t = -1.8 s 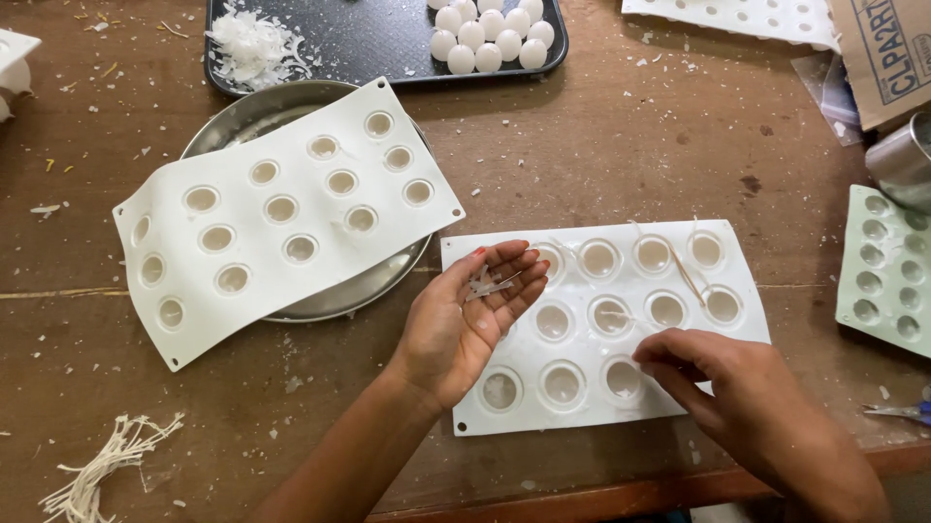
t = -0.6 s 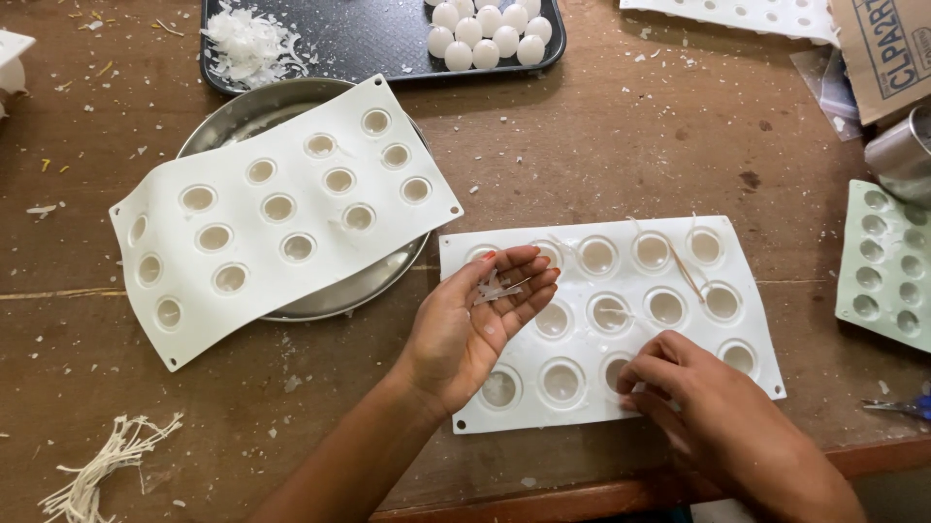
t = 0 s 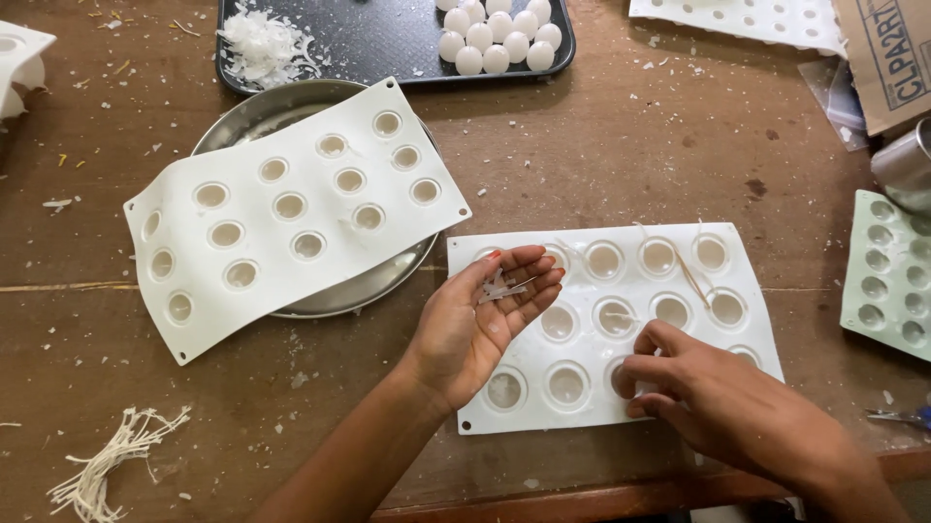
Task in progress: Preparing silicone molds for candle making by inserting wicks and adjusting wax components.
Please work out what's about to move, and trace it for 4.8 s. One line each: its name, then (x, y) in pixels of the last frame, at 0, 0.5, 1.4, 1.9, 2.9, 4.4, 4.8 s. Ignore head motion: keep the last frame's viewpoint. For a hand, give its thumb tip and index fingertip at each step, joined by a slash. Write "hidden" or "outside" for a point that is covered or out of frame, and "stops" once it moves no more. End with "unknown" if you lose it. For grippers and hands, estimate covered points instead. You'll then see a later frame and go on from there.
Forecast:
handful of white wax scraps: (499, 288) (503, 286) (506, 293) (509, 292) (549, 323) (531, 314) (381, 142)
left hand: (492, 253)/(536, 256) (492, 251)/(538, 256) (498, 259)/(543, 263) (500, 258)/(546, 262) (538, 286)/(587, 295) (519, 280)/(576, 284) (359, 92)/(407, 98)
right hand: (642, 406)/(625, 391) (647, 417)/(638, 384) (630, 426)/(627, 386) (637, 402)/(621, 381) (586, 348)/(587, 315) (541, 361)/(535, 324) (632, 276)/(629, 252)

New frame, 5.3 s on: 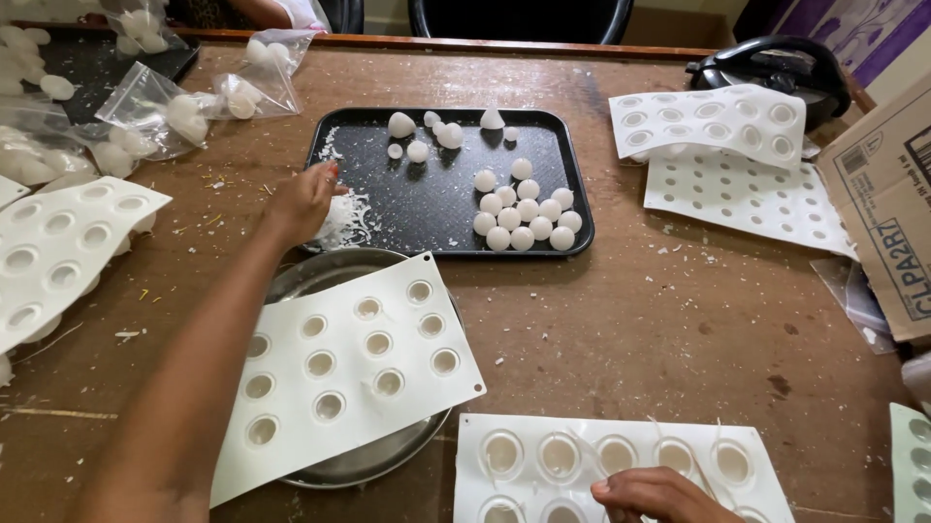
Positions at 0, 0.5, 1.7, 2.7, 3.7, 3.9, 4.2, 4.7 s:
wooden toothpick: (704, 478) hidden (723, 506) outside outside outside outside outside
left hand: (334, 169)/(333, 167) (344, 195)/(338, 201) outside/(598, 490) outside outside/(650, 511) outside/(659, 522) outside (392, 227)/(386, 225)
right hand: outside/(605, 485) (620, 510)/(618, 469) outside outside outside outside outside outside

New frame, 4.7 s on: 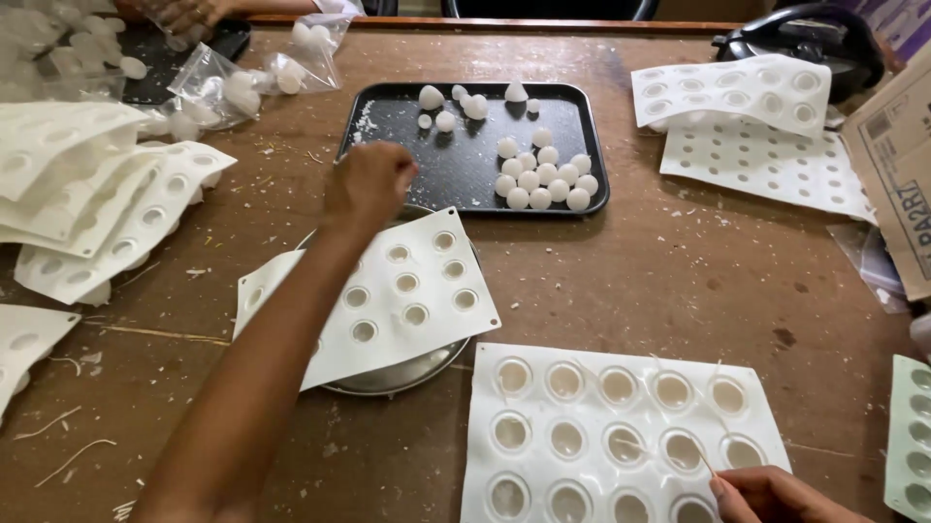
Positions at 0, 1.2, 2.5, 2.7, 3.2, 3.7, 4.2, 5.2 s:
wooden toothpick: (707, 462) (669, 476) (614, 478) (618, 484) (616, 487) (610, 480) outside (606, 497)
left hand: (420, 174)/(415, 173) (539, 375)/(541, 343) (587, 456)/(593, 430) (590, 456)/(597, 435) (583, 450)/(599, 433) (597, 485)/(598, 458) (592, 461)/(594, 449) (592, 466)/(593, 455)
right hand: (716, 479)/(719, 477) (693, 510)/(691, 488) (629, 505)/(635, 491) (629, 509)/(634, 493) (625, 509)/(635, 498) (620, 507)/(624, 491) outside (604, 520)/(628, 518)

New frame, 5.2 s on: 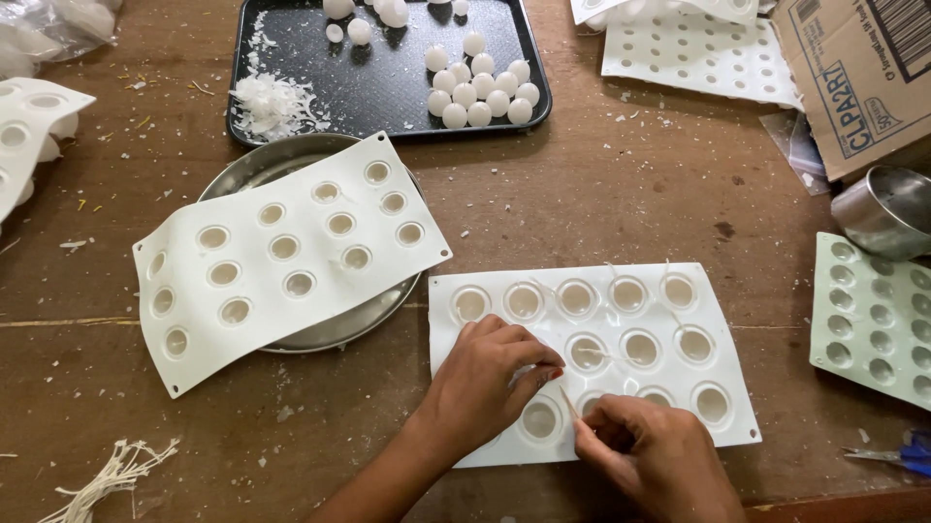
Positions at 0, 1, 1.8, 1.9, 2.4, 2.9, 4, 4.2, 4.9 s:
wooden toothpick: (570, 404) (606, 375) (615, 374) (623, 371) (562, 256) (564, 311) (552, 307) (555, 309) (576, 278)
left hand: (555, 377)/(555, 367) (363, 167)/(368, 166) (392, 184)/(379, 154) (446, 291)/(439, 268) (503, 278)/(486, 245) (522, 281)/(522, 263) (543, 313)/(545, 287) (540, 311)/(542, 295) (256, 101)/(246, 92)
right hand: (570, 424)/(592, 419) (618, 398)/(625, 396) (636, 397)/(631, 382) (640, 392)/(636, 375) (583, 278)/(585, 265) (573, 329)/(595, 324) (557, 324)/(571, 319) (557, 325)/(580, 321) (586, 294)/(595, 289)

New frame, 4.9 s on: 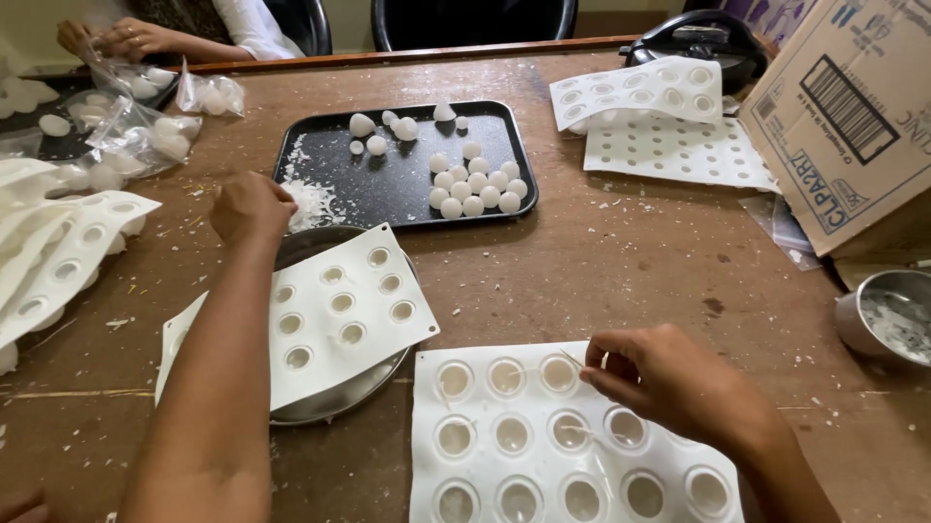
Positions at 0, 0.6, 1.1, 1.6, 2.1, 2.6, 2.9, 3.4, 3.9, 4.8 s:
wooden toothpick: (575, 360) (664, 334) (675, 384) (693, 394) (693, 388) (694, 384) (690, 371) (687, 357) (685, 354) (672, 345)
left hand: (296, 205)/(289, 198) (430, 260)/(425, 232) (624, 385)/(600, 331) (659, 391)/(636, 348) (659, 391)/(646, 336) (656, 393)/(650, 336) (655, 390)/(651, 336) (655, 393)/(654, 340) (657, 392)/(655, 339) (677, 365)/(675, 335)
right hand: (584, 377)/(595, 372) (673, 355)/(676, 343) (684, 391)/(691, 389) (699, 403)/(710, 397) (696, 394)/(719, 400) (693, 392)/(711, 397) (690, 386)/(711, 390) (702, 364)/(706, 364) (703, 364)/(696, 357) (691, 358)/(679, 344)

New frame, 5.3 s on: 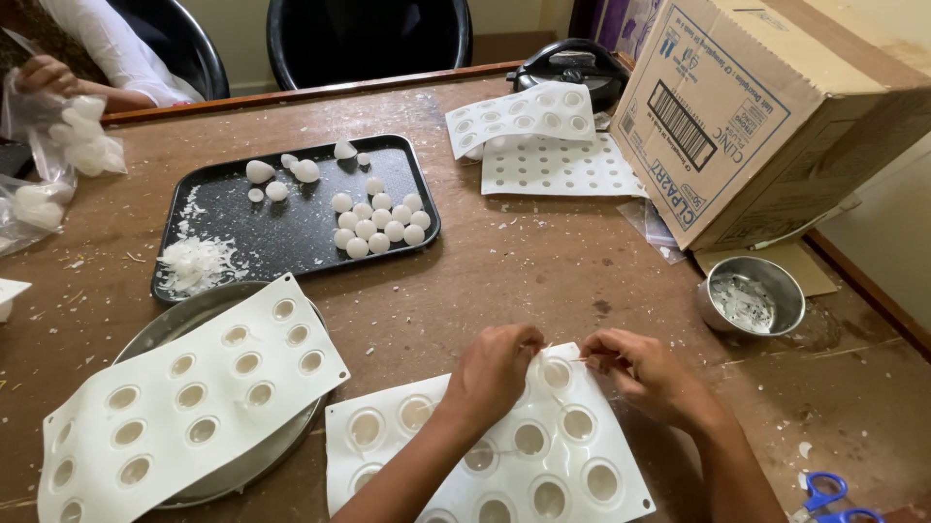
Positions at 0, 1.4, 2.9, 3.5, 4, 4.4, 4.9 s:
wooden toothpick: (573, 359) (593, 361) (595, 327) (607, 391) (633, 426) (603, 383) hidden
left hand: (531, 348)/(540, 343) (546, 362)/(540, 350) (214, 250)/(206, 237) (537, 386)/(548, 361) (552, 359)/(552, 361) (531, 338)/(518, 325) (543, 384)/(526, 353)
right hand: (610, 368)/(585, 355) (585, 390)/(587, 377) (586, 336)/(582, 325) (625, 400)/(621, 393) (656, 439)/(648, 428) (617, 395)/(618, 385) (586, 368)/(572, 356)

